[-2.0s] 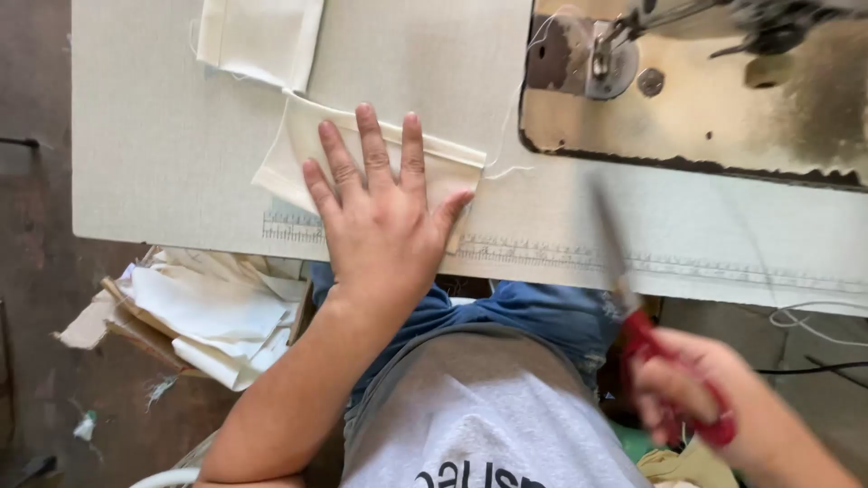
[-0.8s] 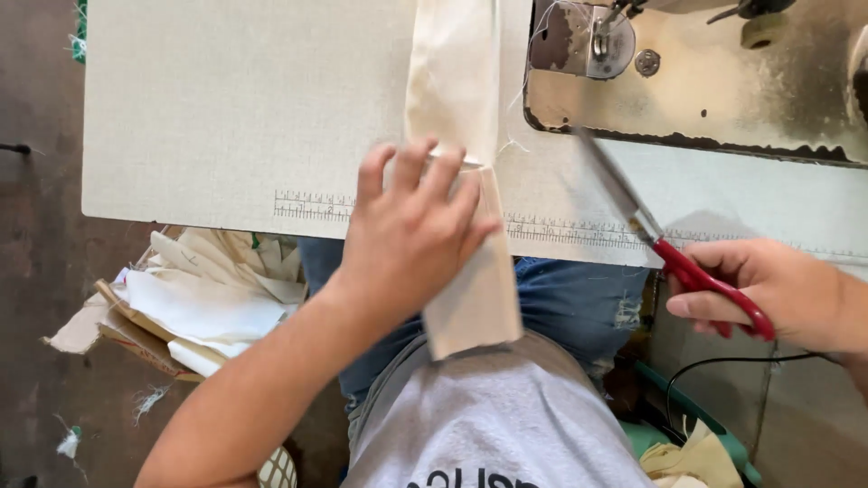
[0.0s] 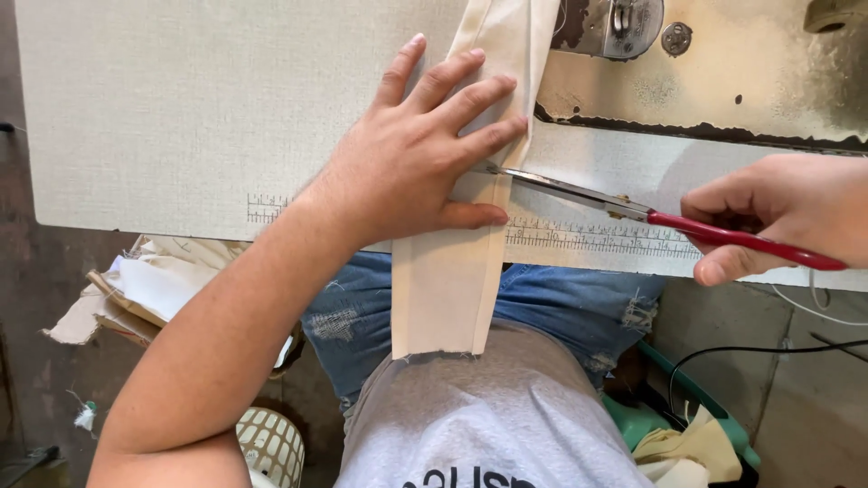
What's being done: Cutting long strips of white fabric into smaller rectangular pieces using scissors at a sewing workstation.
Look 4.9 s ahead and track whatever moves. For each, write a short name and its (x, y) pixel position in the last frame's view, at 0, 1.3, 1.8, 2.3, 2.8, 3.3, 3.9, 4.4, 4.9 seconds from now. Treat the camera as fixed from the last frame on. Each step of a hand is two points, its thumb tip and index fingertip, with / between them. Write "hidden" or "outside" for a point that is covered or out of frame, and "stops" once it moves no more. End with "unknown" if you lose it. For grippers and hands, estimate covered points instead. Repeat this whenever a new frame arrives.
red-handled scissors: (648, 216) (681, 262) (621, 261) (498, 209) (491, 275) (755, 256) (624, 211) (604, 209) (660, 267)
long white fabric strip: (475, 156) (462, 146) (313, 139) (316, 143) (284, 15) (261, 74) (408, 153) (404, 146) (267, 11)
white fabric piece: hidden hidden hidden (262, 275) (308, 211) (688, 114) stops
white fabric piece: hidden hidden hidden hidden hidden hidden hidden (369, 270) (529, 164)
left hand: (509, 220)/(524, 120) (509, 220)/(511, 100) (373, 167)/(327, 27) (367, 232)/(351, 79) (406, 105)/outside (322, 220)/(302, 224) (447, 216)/(448, 123) (457, 220)/(455, 104) (384, 98)/(319, 23)
right hand: (683, 279)/(736, 251) (693, 322)/(725, 324) (635, 315)/(649, 324) (520, 262)/(568, 261) (513, 341)/(542, 339) (761, 303)/(765, 330) (646, 268)/(701, 257) (632, 277)/(689, 249) (672, 323)/(686, 325)

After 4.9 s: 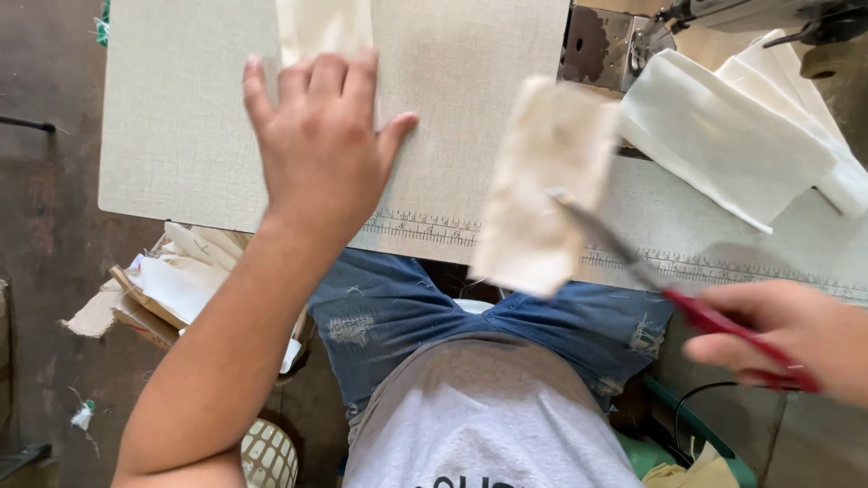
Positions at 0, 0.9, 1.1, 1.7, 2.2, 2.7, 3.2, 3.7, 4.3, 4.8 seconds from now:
red-handled scissors: (667, 291) (620, 238) (612, 229) (551, 322) (725, 316) (640, 282) (617, 243) (716, 283) (653, 291) (621, 279)
long white fabric strip: (325, 38) (419, 153) (433, 155) (406, 19) (368, 90) (450, 143) (445, 162) (351, 67) (446, 136) (467, 160)
white fabric piece: (545, 187) (755, 142) (755, 142) (755, 142) (755, 142) (755, 142) (755, 142) (755, 142) hidden hidden
white fabric piece: hidden hidden hidden (456, 216) (668, 149) (668, 149) (668, 149) (668, 149) hidden hidden
white fabric piece: hidden hidden hidden hidden hidden hidden (418, 277) (616, 167) (701, 163) (701, 163)
left hand: (420, 118)/(369, 50) (464, 214)/(449, 93) (460, 232)/(461, 114) (504, 152)/(438, 30) (404, 191)/(388, 193) (486, 249)/(496, 150) (491, 244)/(495, 127) (382, 142)/(382, 143) (478, 271)/(487, 164) (487, 268)/(516, 162)
right hand: (678, 345)/(692, 349) (637, 292)/(688, 286) (634, 287)/(688, 274) (563, 389)/(617, 383) (736, 389)/(738, 390) (660, 343)/(705, 334) (634, 305)/(693, 294) (734, 337)/(714, 321) (669, 348)/(719, 346) (645, 336)/(687, 327)

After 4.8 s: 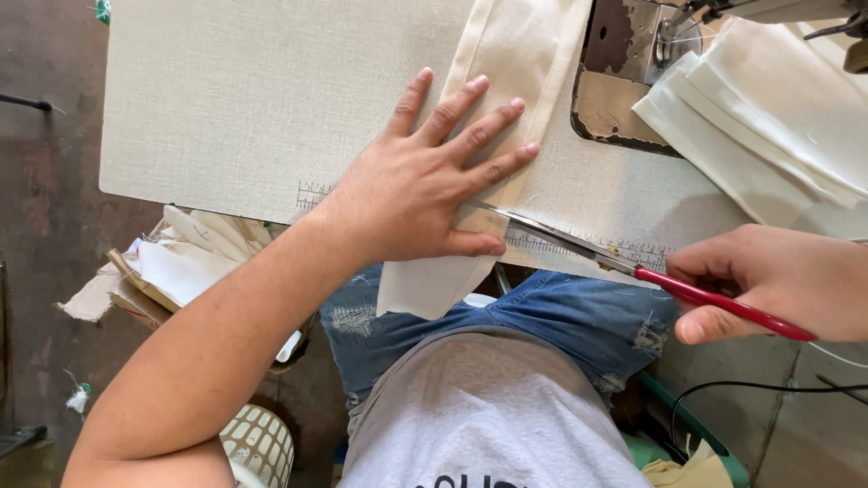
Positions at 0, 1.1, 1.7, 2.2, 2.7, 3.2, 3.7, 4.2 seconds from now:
red-handled scissors: (637, 271) (779, 305) (632, 270) (585, 309) (782, 319) (641, 275) (640, 251) (651, 292)
long white fabric strip: (488, 142) (397, 101) (482, 147) (421, 21) (400, 144) (463, 157) (462, 70) (353, 8)
white fabric piece: (434, 268) (663, 139) (663, 139) (663, 139) hidden hidden hidden hidden
white fabric piece: hidden hidden hidden (446, 203) (683, 146) stops
white fabric piece: hidden hidden hidden hidden hidden hidden (418, 255) (584, 137)
left hand: (505, 256)/(539, 146) (401, 256)/(399, 250) (501, 243)/(524, 150) (523, 109)/(468, 4) (422, 322)/(418, 269) (493, 257)/(514, 132) (500, 248)/(492, 69) (425, 110)/(389, 28)
right hand: (661, 329)/(704, 322) (795, 361)/(779, 381) (641, 328)/(703, 327) (606, 369)/(638, 378) (798, 389)/(804, 384) (656, 332)/(701, 329) (638, 312)/(694, 322) (662, 335)/(659, 358)

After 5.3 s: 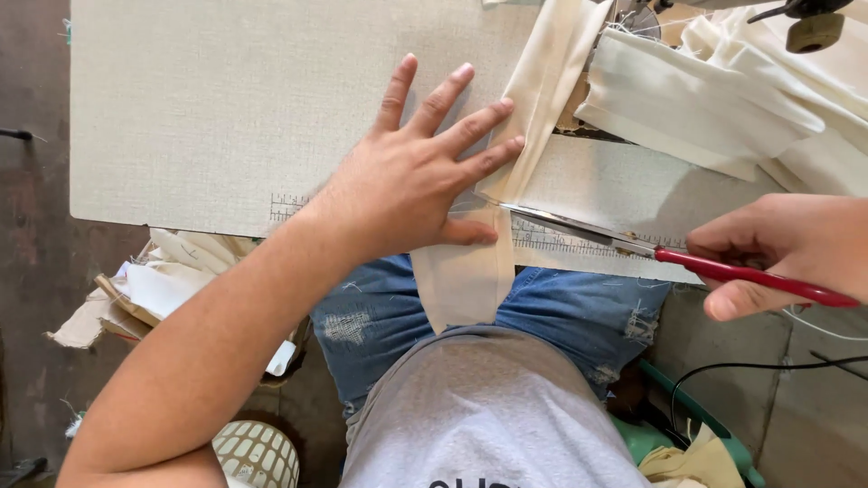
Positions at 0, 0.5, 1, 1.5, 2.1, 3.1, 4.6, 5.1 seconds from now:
red-handled scissors: (656, 253) (642, 241) (647, 261) (579, 296) (648, 270) (631, 238) (655, 300) (601, 244)
long white fabric strip: (509, 149) (521, 121) (406, 50) (401, 43) (222, 17) (445, 162) (402, 148) (439, 157)
white fabric piece: (464, 268) (463, 267) (539, 191) (563, 195) (588, 179) (686, 107) stops
left hand: (499, 240)/(527, 139) (498, 247)/(525, 127) (473, 133)/(407, 56) (434, 127)/(407, 78) (173, 51)/(176, 36) (482, 243)/(483, 141) (441, 226)/(421, 186) (470, 238)/(485, 142)
right hand: (690, 308)/(743, 285) (673, 303)/(728, 277) (658, 313)/(670, 323) (595, 351)/(612, 370) (661, 316)/(650, 317) (663, 290)/(710, 274) (665, 362)/(701, 358) (622, 302)/(676, 291)

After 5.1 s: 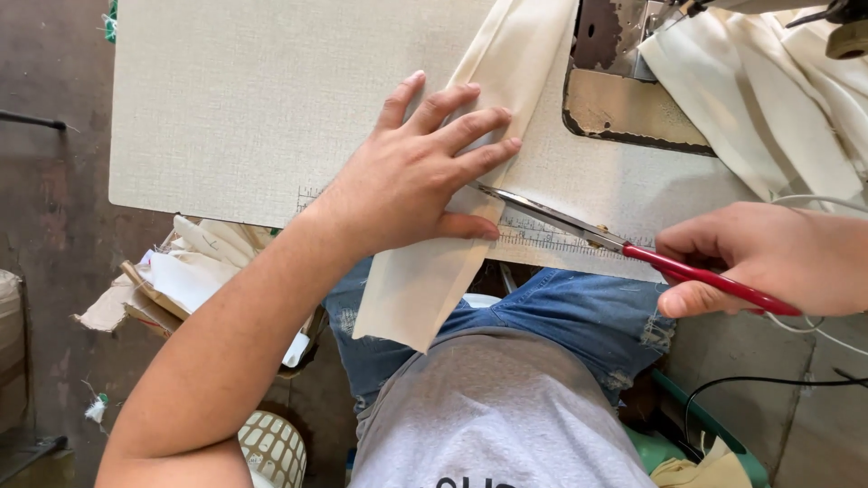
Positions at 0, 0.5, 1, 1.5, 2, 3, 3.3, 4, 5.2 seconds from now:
red-handled scissors: (627, 248) (605, 295) (809, 250) (630, 274) (579, 240) (655, 331) (638, 293) (608, 240) (646, 295)
long white fabric strip: (468, 156) (420, 32) (392, 93) (428, 143) (434, 123) (454, 113) (476, 98) (476, 137) (432, 130)
white fabric piece: (418, 278) (492, 215) (748, 85) (748, 85) (748, 85) (748, 85) (748, 85) (748, 85) hidden
white fabric piece: hidden hidden hidden hidden (382, 269) (698, 121) (698, 121) (698, 121) hidden
white fabric piece: hidden hidden hidden hidden hidden hidden hidden (405, 257) (780, 156)
left hand: (496, 237)/(514, 142) (523, 126)/(469, 34) (370, 264)/(392, 256) (476, 208)/(480, 109) (474, 220)/(483, 95) (388, 293)/(423, 291) (464, 223)/(468, 204) (481, 259)/(510, 114) (455, 203)/(453, 117)
right hand: (647, 307)/(704, 298) (622, 359)/(645, 367) (828, 268)/(799, 311) (646, 332)/(681, 336) (592, 300)/(638, 297) (655, 387)/(659, 397) (656, 352)/(695, 350) (626, 302)/(694, 285) (656, 349)/(687, 359)

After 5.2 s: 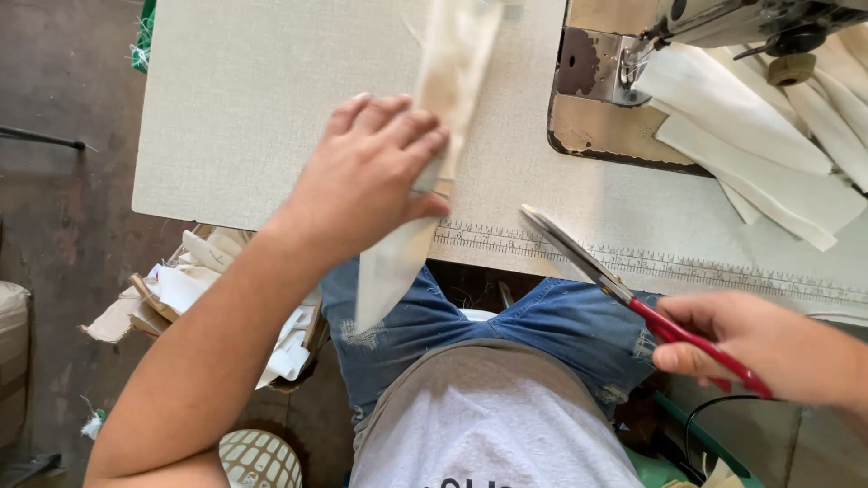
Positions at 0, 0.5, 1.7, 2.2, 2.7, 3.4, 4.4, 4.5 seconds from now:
red-handled scissors: (633, 304) (569, 261) (702, 349) (626, 301) (594, 260) (674, 276) (592, 180) (591, 202)
long white fabric strip: (431, 149) (453, 139) (475, 166) (491, 154) (495, 139) (441, 39) (408, 101) (407, 91)
white fabric piece: hidden (383, 259) (684, 145) (684, 145) (684, 145) (684, 145) hidden hidden
white fabric piece: hidden hidden hidden hidden (430, 271) (617, 104) (717, 147) (717, 147)
left hand: (452, 216)/(451, 137) (462, 254)/(472, 132) (437, 354)/(408, 324) (474, 269)/(516, 152) (462, 276)/(520, 153) (503, 125)/(453, 96) (433, 212)/(434, 156) (433, 210)/(425, 141)
right hand: (643, 355)/(674, 365) (579, 310)/(625, 312) (717, 412)/(718, 420) (643, 352)/(671, 356) (617, 321)/(676, 296) (683, 317)/(671, 325) (606, 188)/(599, 239) (602, 217)/(592, 268)

